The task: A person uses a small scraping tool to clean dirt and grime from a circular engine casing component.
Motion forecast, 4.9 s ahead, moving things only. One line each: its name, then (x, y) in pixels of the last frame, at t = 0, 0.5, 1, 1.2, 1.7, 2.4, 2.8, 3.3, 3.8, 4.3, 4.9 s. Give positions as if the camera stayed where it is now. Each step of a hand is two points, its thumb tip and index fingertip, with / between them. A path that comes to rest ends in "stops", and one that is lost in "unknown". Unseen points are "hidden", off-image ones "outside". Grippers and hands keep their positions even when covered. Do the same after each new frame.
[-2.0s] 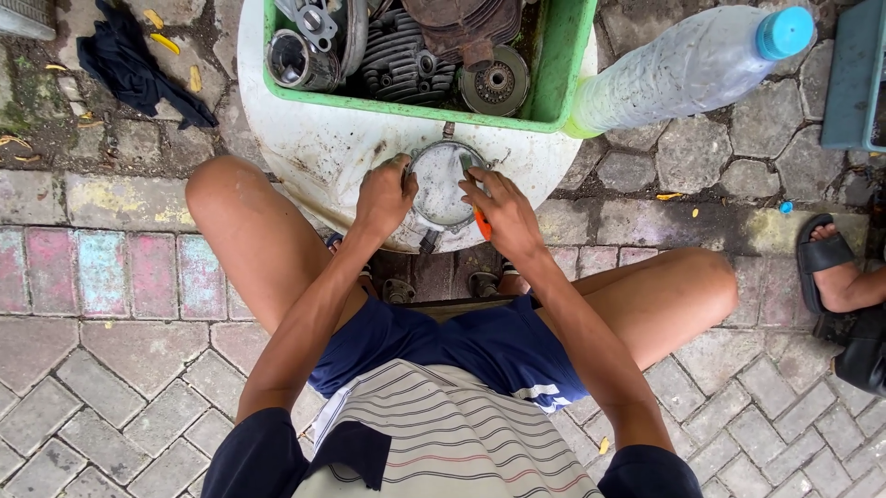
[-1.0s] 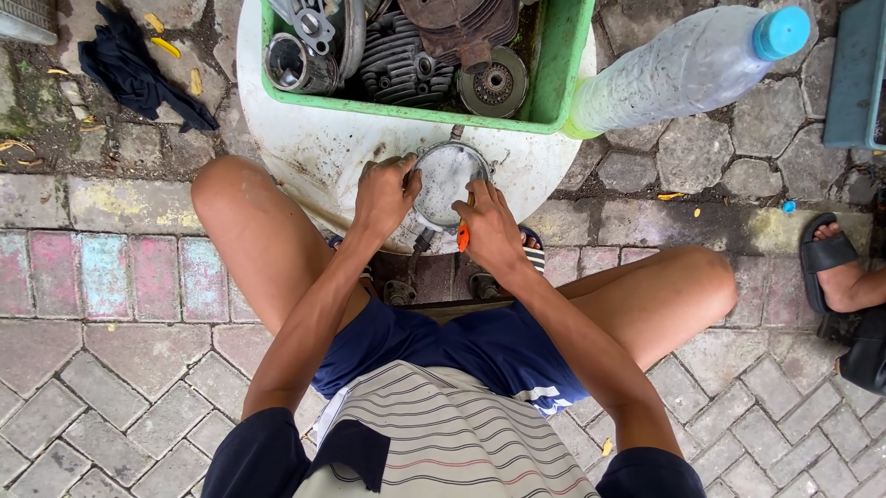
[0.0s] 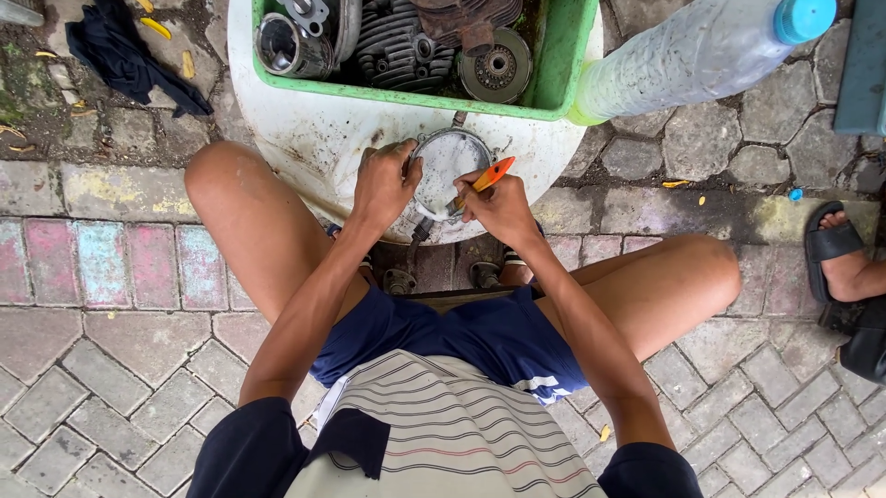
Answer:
round metal engine cover: (450, 172) (448, 173) (450, 172) (448, 173) (446, 174) (448, 173) (445, 173) (446, 173) (443, 172) (443, 174) (447, 190)
small orange-handled brush: (479, 184) (478, 186) (464, 202) (458, 187) (454, 182) (459, 185) (469, 183) (493, 191) (487, 184) (500, 176) (538, 165)
left hand: (418, 167)/(416, 152) (418, 163)/(417, 151) (420, 160)/(417, 146) (415, 160)/(416, 147) (405, 164)/(413, 144) (409, 162)/(408, 144) (416, 169)/(404, 144) (447, 238)/(409, 206) (432, 226)/(406, 211) (428, 235)/(414, 218) (443, 255)/(430, 239)
right hand: (461, 189)/(456, 185) (469, 188)/(456, 178) (446, 193)/(428, 183) (449, 188)/(432, 181) (445, 182)/(431, 175) (434, 179)/(441, 188) (444, 177)/(445, 174) (473, 185)/(466, 174) (467, 186)/(471, 184) (481, 169)/(475, 156) (525, 152)/(509, 149)

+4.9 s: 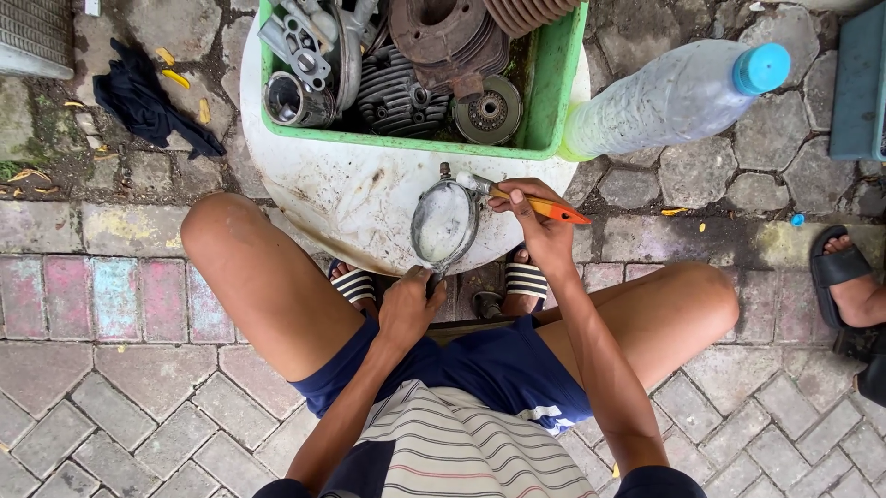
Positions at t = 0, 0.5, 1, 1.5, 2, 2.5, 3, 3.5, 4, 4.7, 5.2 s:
round metal engine cover: (444, 224) (452, 228) (428, 210) stops
small orange-handled brush: (526, 202) (534, 204) (460, 230) (442, 227) (435, 206) (425, 214) (430, 246) (440, 241) (437, 263) (428, 270) (466, 224)
left hand: (441, 287)/(428, 271) (448, 289)/(436, 309) (409, 243)/(392, 242) (409, 245)/(390, 242) (405, 256)/(381, 241) (406, 251)/(383, 245) (398, 261)/(384, 242) (395, 267)/(386, 246) (397, 249)/(391, 238) (395, 247)/(394, 236) (401, 242)/(389, 223)
right hand: (513, 191)/(498, 187) (525, 195)/(509, 192) (454, 235)/(445, 227) (429, 224)/(414, 219) (413, 195)/(406, 210) (403, 202)/(408, 227) (410, 237)/(413, 251) (423, 230)/(420, 239) (411, 252)/(420, 266) (412, 261)/(423, 274) (453, 211)/(442, 211)

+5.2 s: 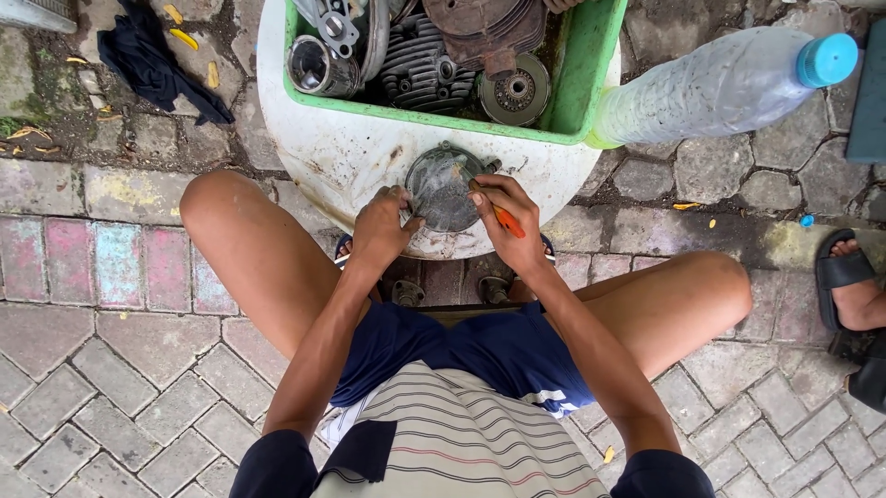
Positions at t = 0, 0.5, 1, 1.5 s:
small orange-handled brush: (493, 206) (481, 209) (469, 222) (469, 206)
right hand: (481, 192)/(468, 192) (463, 208)/(454, 204) (449, 221)/(442, 217) (452, 208)/(448, 203)

